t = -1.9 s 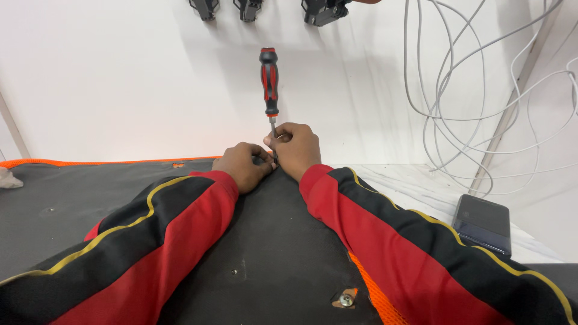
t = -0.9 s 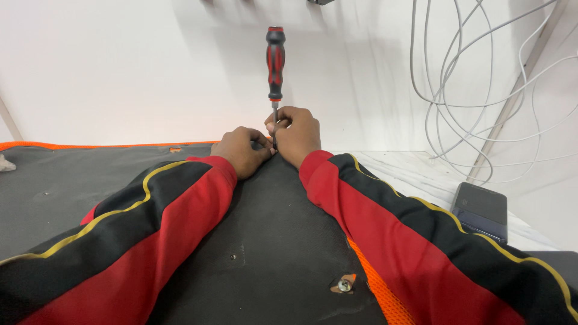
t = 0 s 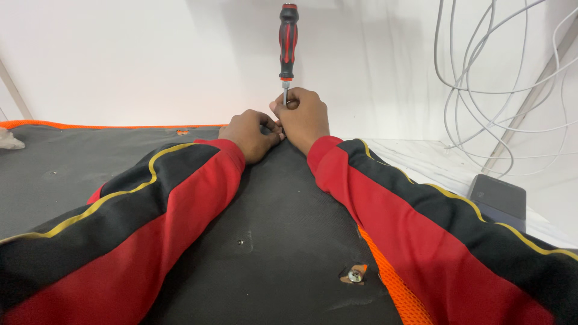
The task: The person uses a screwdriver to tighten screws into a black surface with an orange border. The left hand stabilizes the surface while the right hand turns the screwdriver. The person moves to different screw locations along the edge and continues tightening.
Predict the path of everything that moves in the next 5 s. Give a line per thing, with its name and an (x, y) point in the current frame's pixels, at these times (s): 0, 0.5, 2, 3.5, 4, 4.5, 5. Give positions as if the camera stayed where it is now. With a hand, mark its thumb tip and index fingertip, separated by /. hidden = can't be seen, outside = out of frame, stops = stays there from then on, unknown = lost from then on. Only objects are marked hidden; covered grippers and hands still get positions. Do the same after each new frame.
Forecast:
right hand: (275, 104)/(278, 106) (278, 102)/(277, 104) (278, 105)/(280, 104) (283, 110)/(278, 108) (286, 112)/(278, 111) (282, 109)/(279, 108) (275, 109)/(280, 106)

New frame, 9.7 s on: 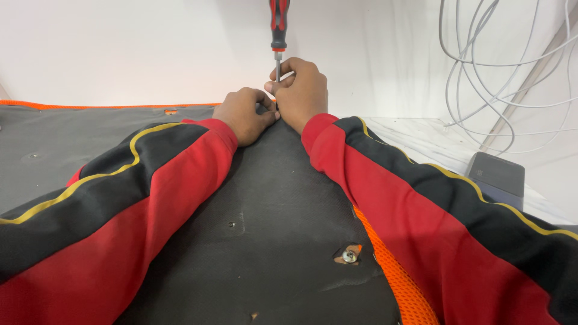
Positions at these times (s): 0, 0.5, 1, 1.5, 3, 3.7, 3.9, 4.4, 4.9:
red and black screwdriver: (279, 40) (266, 40) (275, 40) (279, 39) (276, 37) (292, 38) (279, 37) stops
left hand: (277, 116)/(270, 115) (277, 116)/(270, 116) (278, 117)/(271, 115) (278, 117)/(270, 116) (285, 118)/(263, 109) (286, 119)/(268, 103) stops
right hand: (270, 86)/(273, 80) (266, 85)/(267, 84) (270, 81)/(270, 79) (272, 85)/(273, 79) (277, 82)/(271, 77) (282, 79)/(277, 71) (270, 81)/(273, 75) stops

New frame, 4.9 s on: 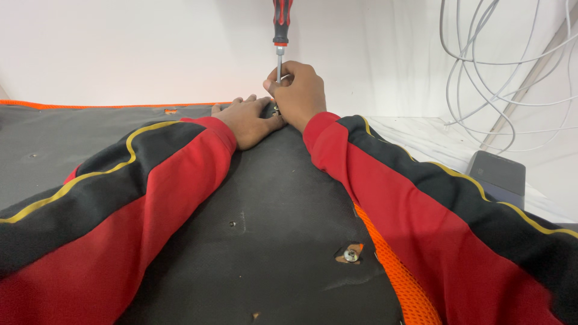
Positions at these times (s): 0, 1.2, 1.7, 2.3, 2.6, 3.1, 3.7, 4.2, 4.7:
red and black screwdriver: (281, 36) (287, 37) (285, 37) (276, 37) (279, 36) (282, 36) (267, 37) (282, 36) (279, 36)
right hand: (271, 84)/(273, 84) (279, 83)/(273, 77) (278, 85)/(274, 70) (279, 78)/(270, 71) (271, 78)/(272, 73) (270, 78)/(271, 73) (269, 77)/(270, 76) (281, 77)/(273, 76) (281, 81)/(273, 75)

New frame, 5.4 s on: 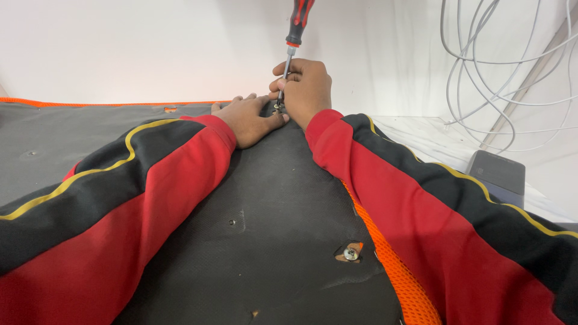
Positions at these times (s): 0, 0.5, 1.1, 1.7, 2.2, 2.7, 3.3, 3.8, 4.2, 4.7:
red and black screwdriver: (294, 37) (280, 35) (282, 35) (274, 35) (276, 34) (282, 34) (277, 34) (276, 34) (281, 35) (289, 36)
right hand: (284, 81)/(276, 74) (271, 82)/(277, 76) (268, 79)/(272, 75) (271, 80)/(270, 80) (270, 76)/(269, 79) (281, 78)/(274, 73) (272, 77)/(272, 72) (274, 75)/(269, 72) (269, 76)/(278, 71) (277, 74)/(274, 73)

